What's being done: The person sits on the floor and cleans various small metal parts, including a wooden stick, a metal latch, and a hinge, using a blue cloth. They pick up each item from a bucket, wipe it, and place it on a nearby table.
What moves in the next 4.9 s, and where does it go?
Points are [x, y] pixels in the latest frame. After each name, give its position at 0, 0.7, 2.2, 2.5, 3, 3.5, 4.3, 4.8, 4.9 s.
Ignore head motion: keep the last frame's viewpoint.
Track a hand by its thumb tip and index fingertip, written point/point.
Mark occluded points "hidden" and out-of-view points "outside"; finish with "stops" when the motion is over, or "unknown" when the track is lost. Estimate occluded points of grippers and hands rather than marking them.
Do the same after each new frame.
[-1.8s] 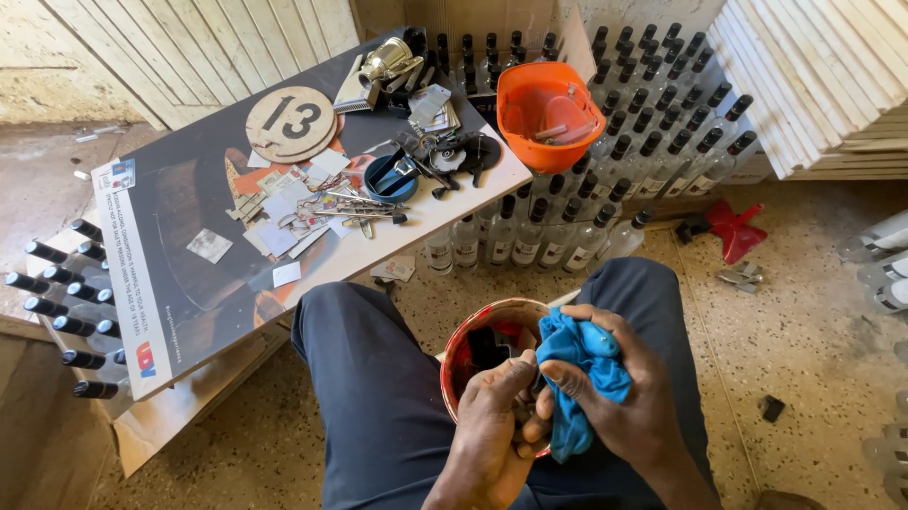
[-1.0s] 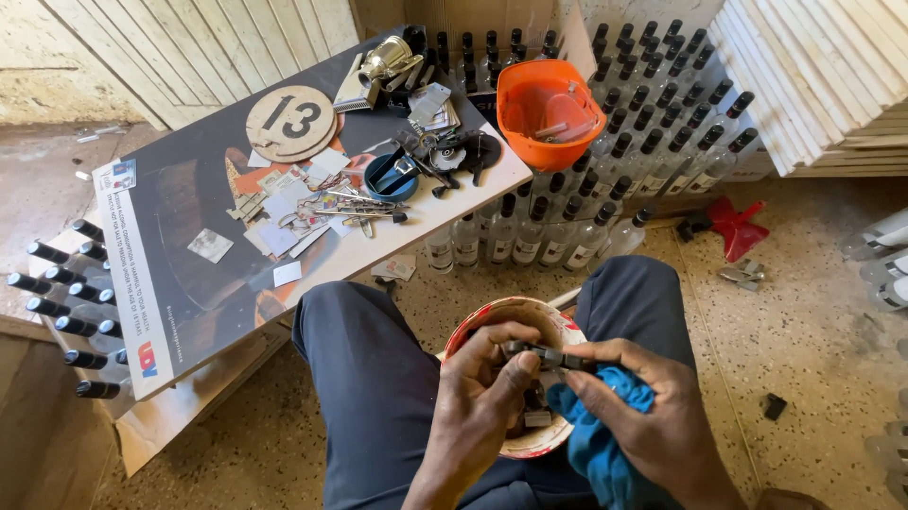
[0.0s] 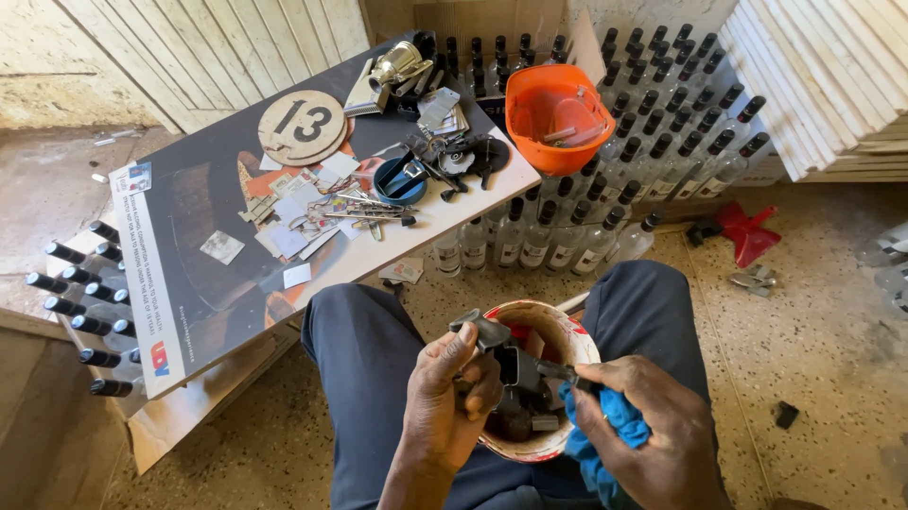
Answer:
blue cloth: [603, 432] [597, 459] [658, 363] [661, 369] [655, 354] [652, 350] [591, 370] [612, 364] [616, 366]
small grey plastic fitting: [482, 330] [513, 346] [397, 224] hidden hidden hidden hidden hidden hidden
small round metal fittings: hidden hidden hidden hidden [426, 211] [507, 269] [535, 334] [555, 380] [545, 370]
left hand: [473, 330]/[472, 359] [506, 355]/[532, 338] [389, 223]/[404, 237] [394, 181]/[404, 187] [424, 201]/[434, 196] [491, 229]/[530, 251] [568, 337]/[578, 353] [560, 348]/[580, 348] [545, 339]/[565, 340]
right hand: [577, 394]/[576, 368] [581, 382]/[567, 379] [648, 299]/[651, 315] [653, 314]/[653, 341] [648, 301]/[645, 329] [643, 274]/[629, 293] [589, 336]/[583, 322] [619, 308]/[603, 318] [638, 306]/[610, 306]

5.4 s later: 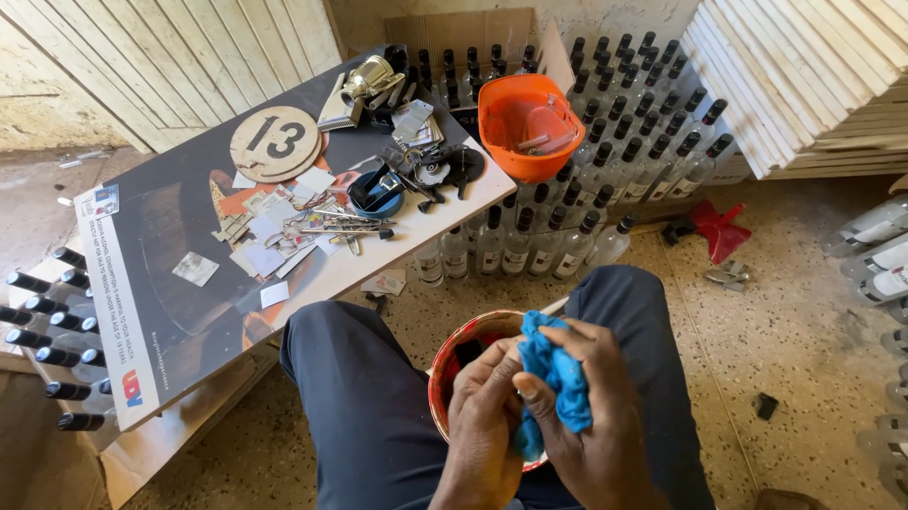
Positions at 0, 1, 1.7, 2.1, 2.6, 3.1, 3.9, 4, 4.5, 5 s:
blue cloth: [550, 380] [578, 398] [581, 414] [598, 426] [587, 443] [612, 427] [608, 397] [603, 401] [562, 433] [646, 324]
small round metal fittings: [526, 376] [540, 366] [524, 364] [530, 376] [534, 379] [527, 381] [541, 394] [539, 391] [524, 381] [390, 280]
left hand: [522, 342]/[537, 354] [523, 348]/[552, 359] [511, 359]/[543, 360] [539, 381]/[532, 363] [537, 383]/[537, 380] [538, 389]/[522, 368] [532, 407]/[551, 370] [526, 400]/[546, 364] [528, 392]/[537, 367] [388, 253]/[402, 247]
right hand: [524, 380]/[544, 330] [546, 379]/[553, 338] [560, 380]/[564, 368] [565, 398]/[559, 384] [553, 411]/[552, 394] [585, 394]/[582, 385] [575, 355]/[572, 349] [567, 365]/[566, 356] [533, 407]/[527, 383] [634, 297]/[636, 284]

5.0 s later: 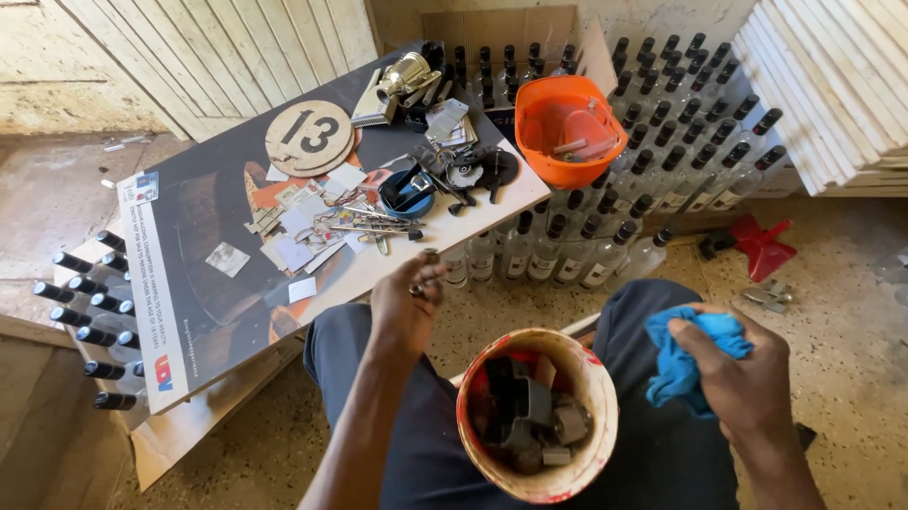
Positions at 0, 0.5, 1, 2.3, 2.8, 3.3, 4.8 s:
blue cloth: [690, 354] [684, 365] [682, 363] [701, 374] [699, 370] [693, 371] [596, 418]
small round metal fittings: [420, 288] [429, 247] [437, 209] hidden hidden hidden hidden
black plastic housing: [519, 405] [519, 405] [519, 405] [519, 405] [519, 405] [540, 411] [538, 389]
left hand: [419, 260]/[433, 255] [401, 187]/[400, 187] [432, 212]/[447, 193] [384, 186]/[394, 182] [411, 184]/[416, 189] [526, 449]/[551, 379] [526, 319]/[562, 344]
right hand: [679, 324]/[680, 310] [674, 334]/[684, 341] [674, 333]/[685, 338] [699, 342]/[705, 354] [698, 342]/[705, 357] [693, 345]/[698, 362] [560, 404]/[585, 337]

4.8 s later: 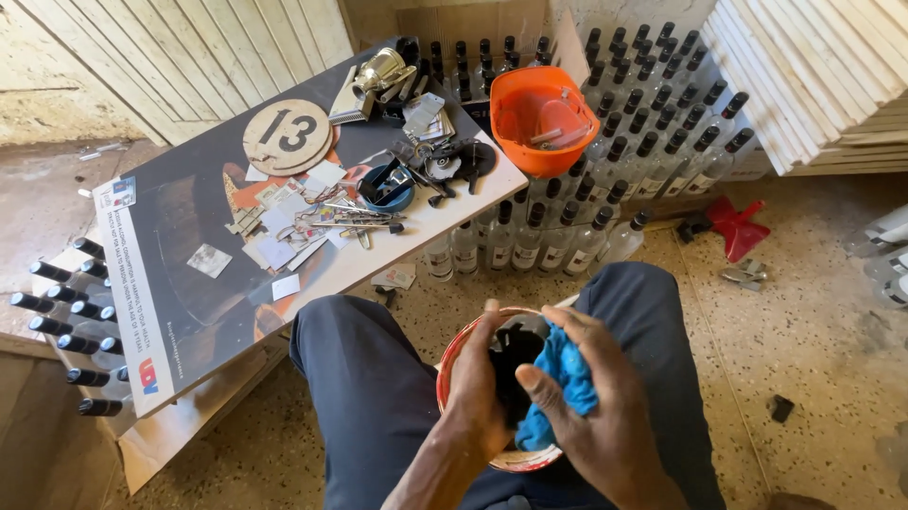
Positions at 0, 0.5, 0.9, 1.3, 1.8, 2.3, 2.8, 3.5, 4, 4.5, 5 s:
blue cloth: [559, 385] [532, 426] [590, 409] [571, 365] [599, 369] [555, 417] [569, 411] [560, 425] [593, 409] [628, 391] [615, 383]
black plastic housing: [514, 368] [467, 379] [508, 372] [502, 390] [494, 364] [490, 376] [513, 377] [488, 373] [433, 331] [331, 249] [295, 238]
short dark flat strip: hidden hidden hidden hidden hidden hidden hidden [517, 382] [563, 342] [603, 336] [589, 339]
left hand: [495, 299]/[530, 321] [470, 323]/[498, 343] [441, 329]/[477, 337] [482, 356]/[509, 343] [461, 350]/[481, 337] [494, 374]/[472, 318] [524, 386]/[488, 325] [491, 368]/[480, 323] [416, 326]/[444, 312] [319, 246]/[322, 250] [307, 239]/[307, 257]
right hand: [525, 373]/[548, 311] [515, 394]/[514, 356] [571, 352]/[543, 346] [578, 317]/[551, 317] [607, 334]/[599, 321] [523, 386]/[521, 333] [533, 395]/[535, 358] [527, 403]/[531, 380] [589, 362]/[590, 372] [626, 348]/[631, 366] [613, 349]/[609, 354]

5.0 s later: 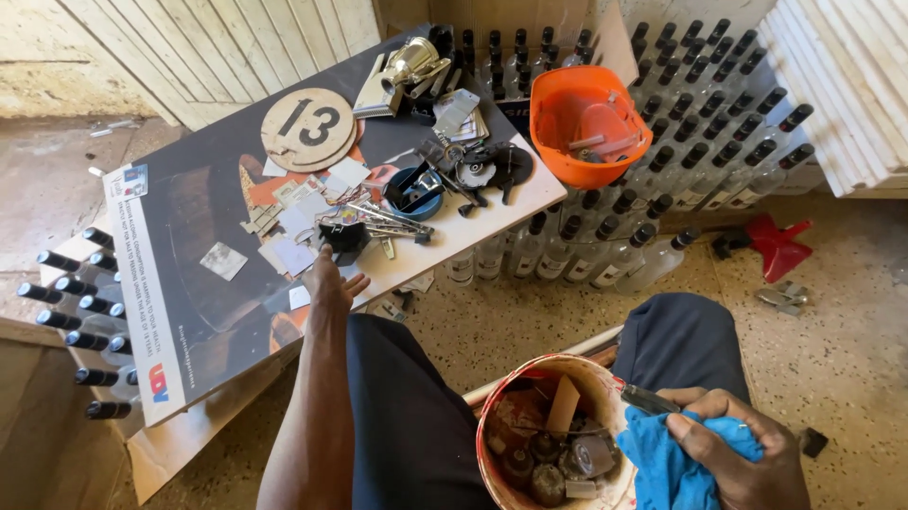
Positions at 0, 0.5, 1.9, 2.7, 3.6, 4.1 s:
blue cloth: [678, 456] [657, 473] outside outside [692, 413] [713, 400]
short dark flat strip: [647, 399] [626, 406] hidden hidden [472, 315] hidden
left hand: [328, 248]/[326, 266] [409, 274]/[423, 266] [622, 489]/[643, 452] outside [448, 304]/[457, 297] [392, 195]/[398, 192]
right hand: [677, 416]/[671, 421] [654, 426]/[655, 438] [621, 454]/[586, 443] [642, 467]/[597, 419] [711, 356]/[681, 355] [730, 350]/[726, 362]

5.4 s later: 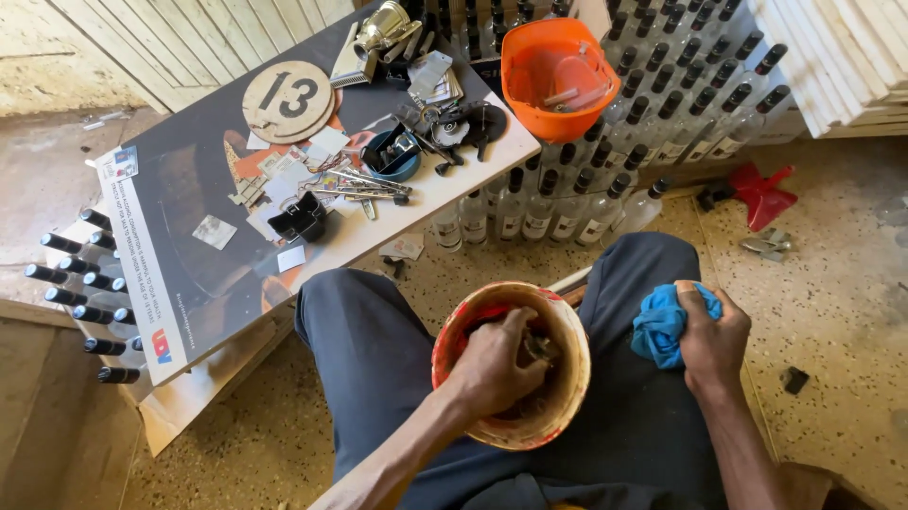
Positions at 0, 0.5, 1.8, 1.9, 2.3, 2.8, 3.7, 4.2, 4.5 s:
metal hinge part: [536, 348] [529, 347] [519, 384] [524, 399] [512, 400] stops
left hand: [543, 361]/[535, 321] [537, 367]/[532, 321] [526, 403]/[527, 376] [524, 427]/[536, 361] [555, 357]/[549, 355] [550, 344]/[543, 353] [542, 378]/[547, 338] [546, 370]/[549, 335] [554, 371]/[550, 360]
right hand: [684, 282]/[692, 317] [684, 284]/[688, 318] [682, 283]/[679, 308] [681, 284]/[680, 310] [680, 281]/[676, 302] [679, 281]/[674, 290] stops

